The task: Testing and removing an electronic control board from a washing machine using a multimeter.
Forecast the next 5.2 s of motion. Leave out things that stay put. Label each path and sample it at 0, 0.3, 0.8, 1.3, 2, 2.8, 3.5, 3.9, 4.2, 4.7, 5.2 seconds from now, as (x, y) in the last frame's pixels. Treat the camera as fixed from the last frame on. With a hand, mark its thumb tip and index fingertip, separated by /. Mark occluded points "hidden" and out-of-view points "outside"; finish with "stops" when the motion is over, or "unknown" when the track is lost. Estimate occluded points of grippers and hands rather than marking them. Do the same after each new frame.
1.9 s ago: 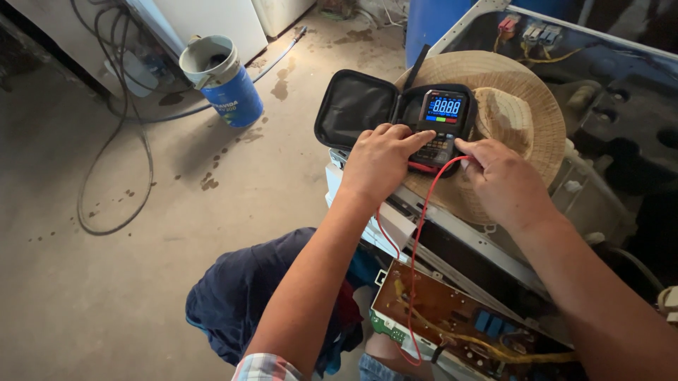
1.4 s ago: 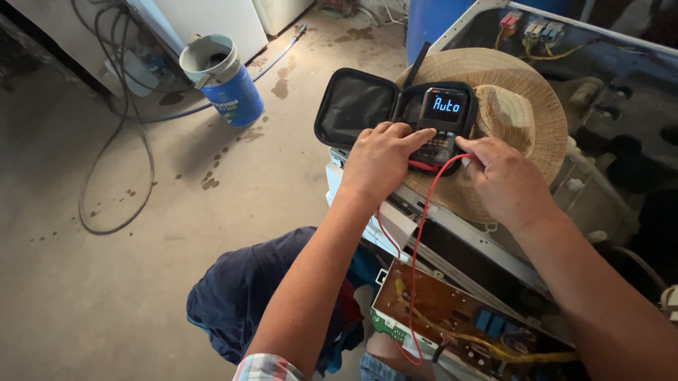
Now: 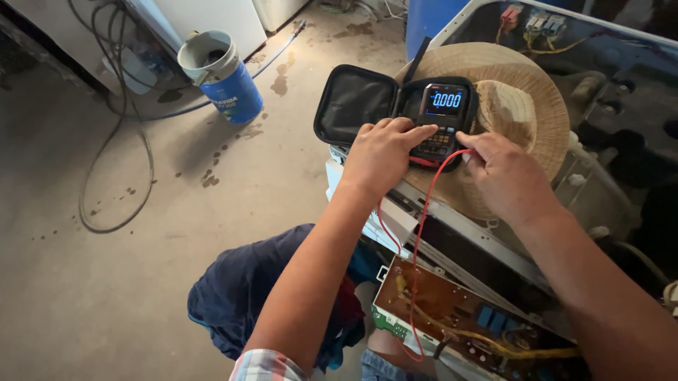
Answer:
red multimeter test probe with lead: (468, 152) (468, 152) (469, 153) (468, 153) (523, 129) outside outside outside outside outside outside
brown control board in white housing: (466, 322) (466, 322) (466, 322) (466, 322) (466, 322) (466, 322) (476, 319) (464, 305) (465, 307) (469, 314) (475, 313)
left hand: (403, 149)/(433, 130) (402, 147)/(433, 127) (404, 148)/(432, 128) (403, 148)/(433, 128) (403, 136)/(415, 105) outside outside (485, 374)/(487, 379) (487, 370)/(490, 380) outside (494, 377)/outside
right hand: (464, 159)/(459, 143) (464, 159)/(460, 143) (463, 159)/(459, 142) (464, 158)/(459, 142) (515, 125)/(522, 118) outside outside outside outside outside outside/(571, 375)

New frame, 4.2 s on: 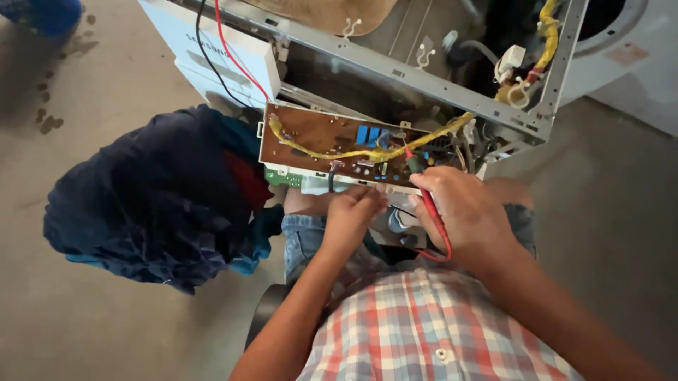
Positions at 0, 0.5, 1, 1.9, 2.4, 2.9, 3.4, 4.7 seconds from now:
red multimeter test probe with lead: (427, 197) (448, 176) (451, 152) (462, 125) (460, 126) (458, 123) (452, 124) (477, 147)
brown control board in white housing: (360, 150) (362, 154) (366, 152) (366, 154) (364, 155) (364, 154) (363, 154) (375, 145)
left hand: (381, 187)/(386, 196) (383, 198)/(390, 210) (386, 189)/(388, 203) (386, 187)/(393, 204) (386, 187)/(394, 204) (387, 188)/(396, 205) (388, 188)/(395, 206) (394, 182)/(392, 196)
right hand: (412, 199)/(413, 181) (436, 185)/(436, 165) (440, 153)/(435, 149) (463, 116)/(455, 121) (461, 116)/(452, 120) (451, 117)/(447, 120) (441, 119)/(439, 127) (474, 166)/(467, 135)

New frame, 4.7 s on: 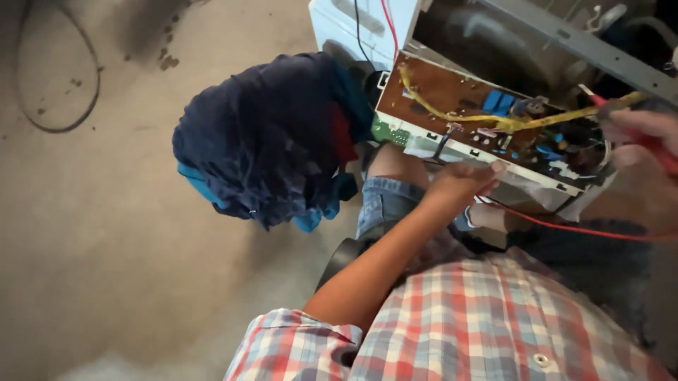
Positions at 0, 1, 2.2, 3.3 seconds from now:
red multimeter test probe with lead: (634, 132) outside (651, 232) (629, 228)
brown control board in white housing: (489, 121) (499, 128) (480, 130) (465, 131)
left hand: (501, 164)/(492, 179) (550, 211)/(537, 205) (539, 180)/(530, 191) (514, 177)/(524, 190)
right hand: (627, 152)/(621, 119) (659, 228)/(647, 215) (642, 231)/(623, 209) (612, 223)/(626, 250)

